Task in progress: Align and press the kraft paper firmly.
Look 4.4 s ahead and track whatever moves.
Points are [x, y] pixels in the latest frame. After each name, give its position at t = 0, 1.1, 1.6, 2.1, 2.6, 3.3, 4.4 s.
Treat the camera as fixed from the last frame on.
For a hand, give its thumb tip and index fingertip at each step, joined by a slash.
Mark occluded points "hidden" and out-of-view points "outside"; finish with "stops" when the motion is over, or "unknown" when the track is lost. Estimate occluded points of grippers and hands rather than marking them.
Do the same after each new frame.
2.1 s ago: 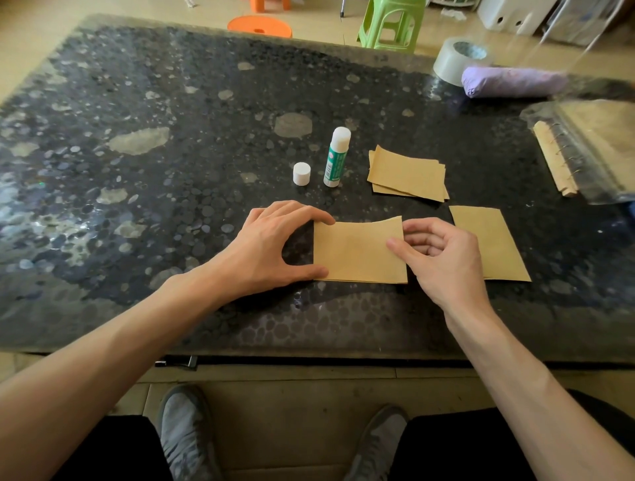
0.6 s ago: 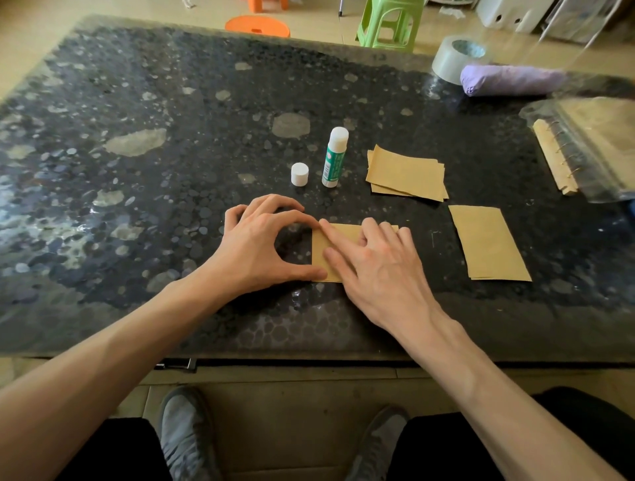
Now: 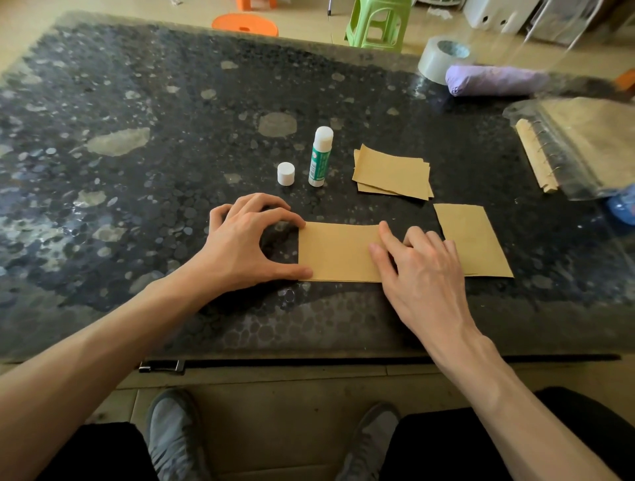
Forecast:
left hand: [312, 272]/[305, 223] [313, 255]/[306, 221] [312, 261]/[305, 222] [312, 277]/[305, 221] [312, 278]/[305, 222] [308, 271]/[307, 214] [325, 270]/[316, 203]
right hand: [379, 243]/[389, 222] [337, 255]/[339, 228] [360, 252]/[384, 238] [324, 261]/[315, 234] [353, 262]/[377, 242] [372, 258]/[377, 239] [374, 229]/[392, 214]

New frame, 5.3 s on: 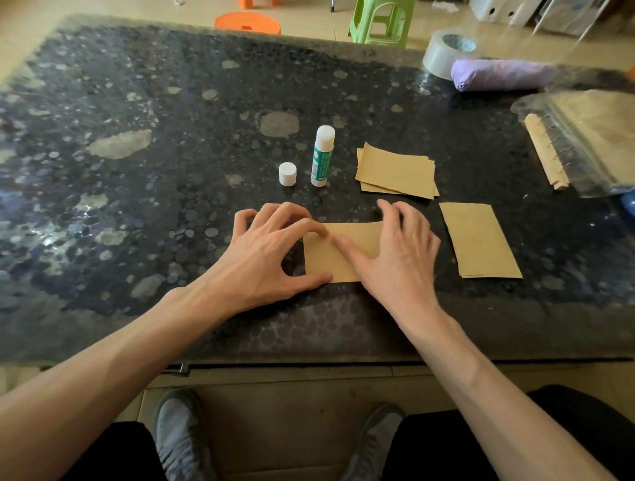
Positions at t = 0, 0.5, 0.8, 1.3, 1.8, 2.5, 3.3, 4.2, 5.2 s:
glued kraft paper sheet: [347, 253] [350, 252] [349, 252] [348, 252] [331, 256] [331, 256] [331, 256] [343, 246] [337, 273]
left hand: [331, 275]/[326, 228] [333, 263]/[326, 232] [332, 270]/[316, 220] [336, 276]/[317, 218] [317, 281]/[307, 223] [321, 290]/[306, 227] [320, 291]/[304, 224] [319, 255]/[316, 212] [332, 246]/[330, 242]
right hand: [338, 233]/[384, 200] [348, 238]/[388, 207] [374, 243]/[407, 214] [373, 241]/[394, 222] [339, 256]/[361, 221] [335, 284]/[354, 227] [342, 269]/[369, 214] [354, 233]/[359, 229] [336, 240]/[336, 240]

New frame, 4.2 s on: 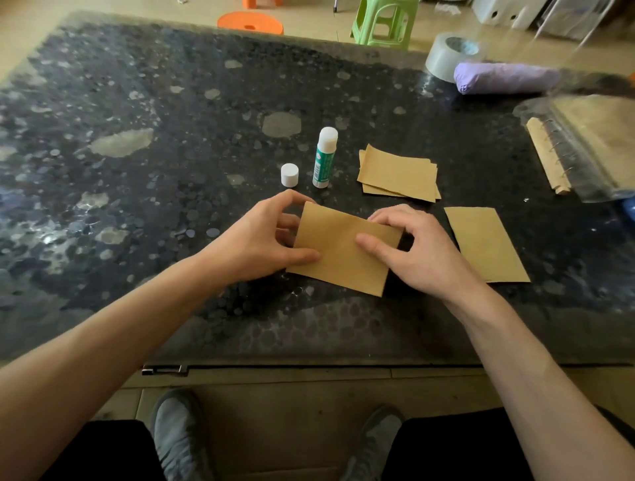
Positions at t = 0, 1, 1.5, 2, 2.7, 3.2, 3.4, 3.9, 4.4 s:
glued kraft paper sheet: [344, 248] [339, 275] [340, 270] [335, 258] [325, 249] [325, 241] [328, 249] [336, 240] [342, 236]
left hand: [320, 256]/[318, 214] [334, 248]/[331, 244] [321, 226]/[324, 229] [322, 224]/[320, 224] [314, 213]/[312, 211] [321, 215]/[317, 215] [327, 222]/[321, 224] [327, 222]/[325, 222] [317, 210]/[323, 215]
right hand: [355, 235]/[361, 232] [338, 242]/[338, 242] [342, 232]/[345, 235] [343, 226]/[349, 231] [365, 211]/[364, 213] [363, 212]/[364, 212] [350, 223]/[351, 222] stops

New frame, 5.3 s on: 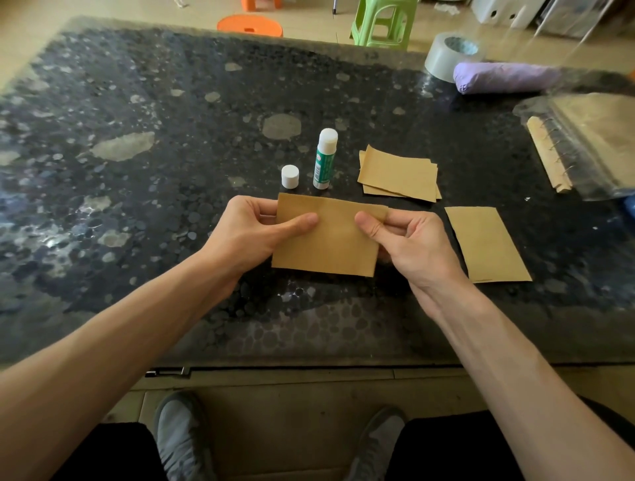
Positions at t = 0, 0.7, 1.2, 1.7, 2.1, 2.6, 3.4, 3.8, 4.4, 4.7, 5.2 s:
glued kraft paper sheet: [328, 235] [329, 235] [345, 233] [350, 225] [336, 230] [328, 222] [334, 227] [344, 220] [349, 215] [343, 216] [339, 211]
left hand: [317, 215]/[314, 212] [326, 226]/[318, 226] [323, 227]/[324, 227] [324, 227]/[326, 225] [326, 236]/[321, 228] [321, 228]/[313, 224] [331, 240]/[324, 240] [328, 243]/[327, 241] [326, 248]/[329, 246] [325, 247]/[323, 246] [320, 241]/[318, 242]
right hand: [359, 212]/[357, 210] [342, 228]/[348, 217] [345, 223]/[354, 220] [345, 225]/[362, 220] [339, 228]/[349, 224] [353, 219]/[353, 217] [339, 230]/[347, 218] [339, 231]/[350, 221] [335, 239]/[346, 229] [337, 238]/[344, 228] [346, 237]/[348, 226]

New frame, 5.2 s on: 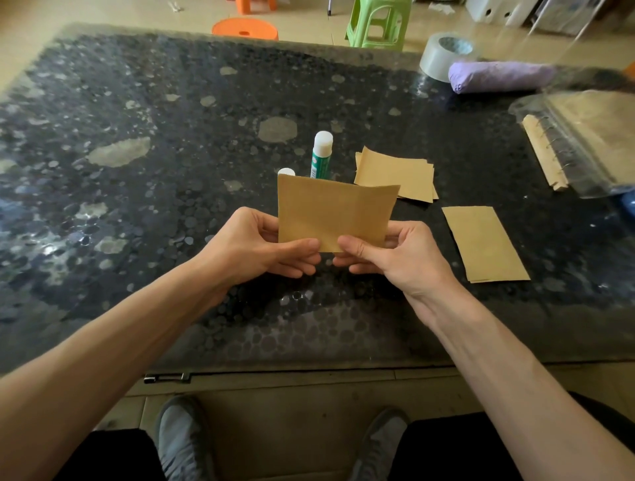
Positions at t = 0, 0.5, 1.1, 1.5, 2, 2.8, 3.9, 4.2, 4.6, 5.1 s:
glued kraft paper sheet: [335, 214] [325, 207] [329, 202] [321, 206] [324, 228] [365, 246] [495, 242] stops
left hand: [316, 244]/[315, 245] [311, 239]/[308, 241] [300, 223]/[304, 229] [311, 230]/[309, 234] [305, 210]/[308, 230] [347, 201]/[349, 204] [480, 269]/[478, 237] [481, 270]/[478, 236] [480, 270]/[476, 235] [479, 275]/[475, 235]
right hand: [342, 240]/[344, 228] [354, 231]/[352, 224] [363, 225]/[361, 220] [357, 226]/[355, 221] [359, 213]/[356, 212] [393, 222]/[389, 225] [481, 239]/[514, 234] [483, 239]/[503, 242] [478, 244]/[504, 241] [502, 242]/[522, 225]

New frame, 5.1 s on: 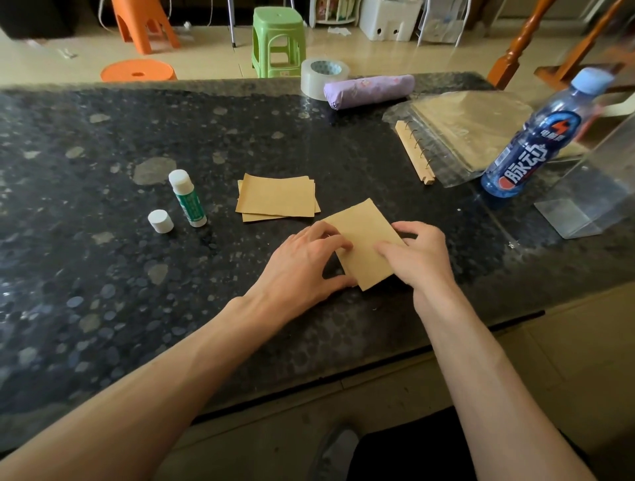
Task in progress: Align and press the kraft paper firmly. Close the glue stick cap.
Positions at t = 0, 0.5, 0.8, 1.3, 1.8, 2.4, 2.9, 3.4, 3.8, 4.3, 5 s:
glued kraft paper sheet: [364, 244] [338, 224] [289, 201] [274, 190] [261, 189] stops
thin stack of kraft paper: hidden [336, 237] [292, 207] [278, 197] hidden hidden hidden hidden hidden hidden hidden
green and white glue stick: [188, 198] [188, 198] [188, 198] [188, 198] [188, 198] [151, 228] [141, 239] [144, 224] [143, 226] [150, 229] [153, 231]
left hand: [358, 277]/[352, 240] [307, 207]/[301, 198] [265, 199]/[256, 199] [216, 225]/[222, 217] [147, 224]/[159, 221] [125, 224]/[141, 209] [109, 240]/[137, 220] [114, 228]/[140, 217] [111, 232]/[131, 214] [117, 235]/[136, 216] [117, 234]/[139, 217]
right hand: [376, 241]/[394, 222] [351, 226]/[363, 207] [333, 215]/[337, 207] [308, 186]/[318, 175] [206, 221]/[218, 193] [146, 246]/[153, 230] [157, 236]/[145, 273] [161, 229]/[162, 234] [162, 235]/[172, 228] [177, 222]/[173, 241] [166, 261]/[183, 239]

